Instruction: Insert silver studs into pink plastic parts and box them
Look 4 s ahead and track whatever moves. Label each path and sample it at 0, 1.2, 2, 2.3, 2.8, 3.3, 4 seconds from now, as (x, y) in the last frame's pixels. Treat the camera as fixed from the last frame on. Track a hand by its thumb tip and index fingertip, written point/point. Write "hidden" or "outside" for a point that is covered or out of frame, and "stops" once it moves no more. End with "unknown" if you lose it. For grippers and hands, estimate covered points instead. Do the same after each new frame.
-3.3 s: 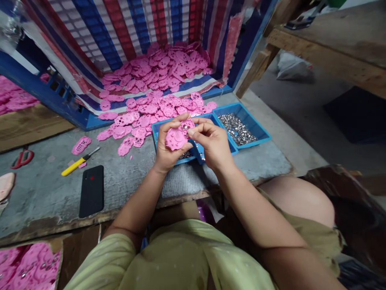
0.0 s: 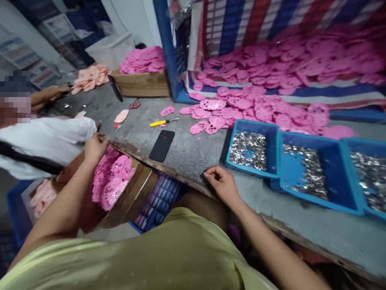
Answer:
pink plastic part: hidden (266, 136) (306, 121) (303, 123) (329, 135) (333, 139) (324, 137)
small silver stud: hidden hidden hidden hidden (332, 159) (357, 158) (355, 156)
right hand: (205, 174)/(207, 177) (281, 135)/(277, 141) (286, 173)/(276, 168) (292, 170)/(281, 168) (322, 157)/(332, 163) (356, 155)/(355, 165) (357, 150)/(353, 164)

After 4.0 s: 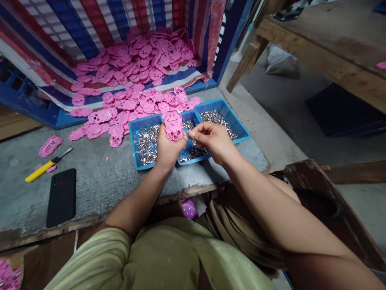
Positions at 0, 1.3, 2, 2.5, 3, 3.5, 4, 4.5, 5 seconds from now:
pink plastic part: (173, 126) (188, 133) (189, 135) (189, 136) (188, 135) (188, 132) (188, 133) (182, 129) (180, 129)
left hand: (190, 136)/(176, 128) (188, 137)/(191, 124) (189, 139)/(192, 122) (188, 138)/(193, 125) (189, 139)/(192, 124) (196, 138)/(189, 127) (194, 143)/(190, 128) (191, 134)/(184, 123) (190, 134)/(182, 124)
right hand: (183, 132)/(193, 136) (193, 137)/(196, 141) (193, 138)/(197, 142) (191, 138)/(198, 143) (191, 139)/(197, 141) (213, 113)/(213, 118) (215, 132)/(214, 130) (222, 128)/(217, 128) (218, 123)/(215, 123)

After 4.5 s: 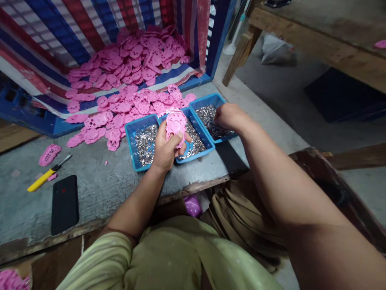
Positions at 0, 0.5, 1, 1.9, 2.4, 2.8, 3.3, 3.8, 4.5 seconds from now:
small silver stud: hidden hidden (195, 122) (187, 130) hidden hidden hidden hidden hidden
small silver stud: hidden hidden hidden hidden hidden hidden (203, 119) (186, 131) (186, 133)
left hand: (185, 132)/(179, 122) (184, 132)/(177, 122) (176, 128)/(179, 115) (185, 132)/(178, 110) (190, 136)/(179, 112) (189, 137)/(180, 114) (189, 135)/(179, 124) (190, 130)/(175, 124) (187, 129)/(177, 125)
right hand: (218, 123)/(214, 124) (214, 118)/(211, 119) (188, 122)/(199, 124) (186, 129)/(191, 131) (210, 119)/(207, 116) (210, 130)/(210, 126) (202, 121)/(208, 123) (189, 132)/(184, 135) (192, 132)/(188, 137)

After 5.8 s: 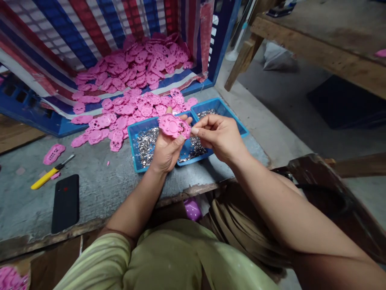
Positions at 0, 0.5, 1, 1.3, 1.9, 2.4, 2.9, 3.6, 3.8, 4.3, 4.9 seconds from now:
pink plastic part: (174, 126) (177, 132) (178, 133) (178, 133) (169, 130) (130, 130) (125, 138) (127, 143) (134, 142) (134, 143) (137, 144)
left hand: (187, 136)/(176, 112) (193, 146)/(179, 120) (195, 144)/(179, 122) (195, 143)/(179, 119) (184, 138)/(169, 111) (144, 138)/(129, 111) (120, 131)/(124, 121) (135, 137)/(134, 130) (150, 143)/(141, 132) (149, 145)/(143, 134) (135, 141)/(144, 132)
right hand: (186, 129)/(198, 132) (187, 129)/(195, 133) (186, 129)/(193, 134) (184, 129)/(193, 131) (193, 123)/(198, 126) (169, 145)/(171, 147) (153, 157)/(152, 156) (147, 144)/(152, 145) (150, 143)/(152, 142) (154, 143)/(153, 141) (149, 140)/(158, 143)

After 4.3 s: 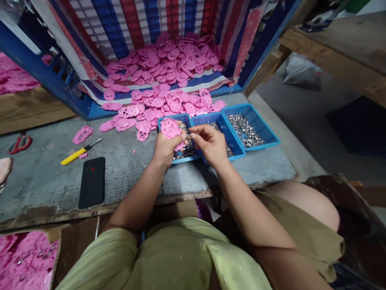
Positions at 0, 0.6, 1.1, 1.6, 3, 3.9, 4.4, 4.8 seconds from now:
pink plastic part: (173, 132) (179, 133) (184, 133) (186, 136) (186, 136) (181, 132) (166, 130) (102, 140)
small silver stud: (189, 131) (197, 128) (197, 136) (194, 135) (194, 135) hidden hidden hidden
left hand: (190, 135)/(181, 124) (183, 129)/(184, 123) (198, 146)/(184, 126) (199, 148)/(189, 128) (199, 150)/(189, 127) (194, 138)/(183, 122) (175, 130)/(164, 114) (110, 150)/(93, 136)
right hand: (191, 135)/(189, 133) (194, 130)/(199, 134) (195, 132)/(197, 138) (193, 136)/(197, 141) (193, 135)/(197, 138) (196, 132)/(200, 134) (183, 159)/(187, 160) (160, 192)/(166, 189)

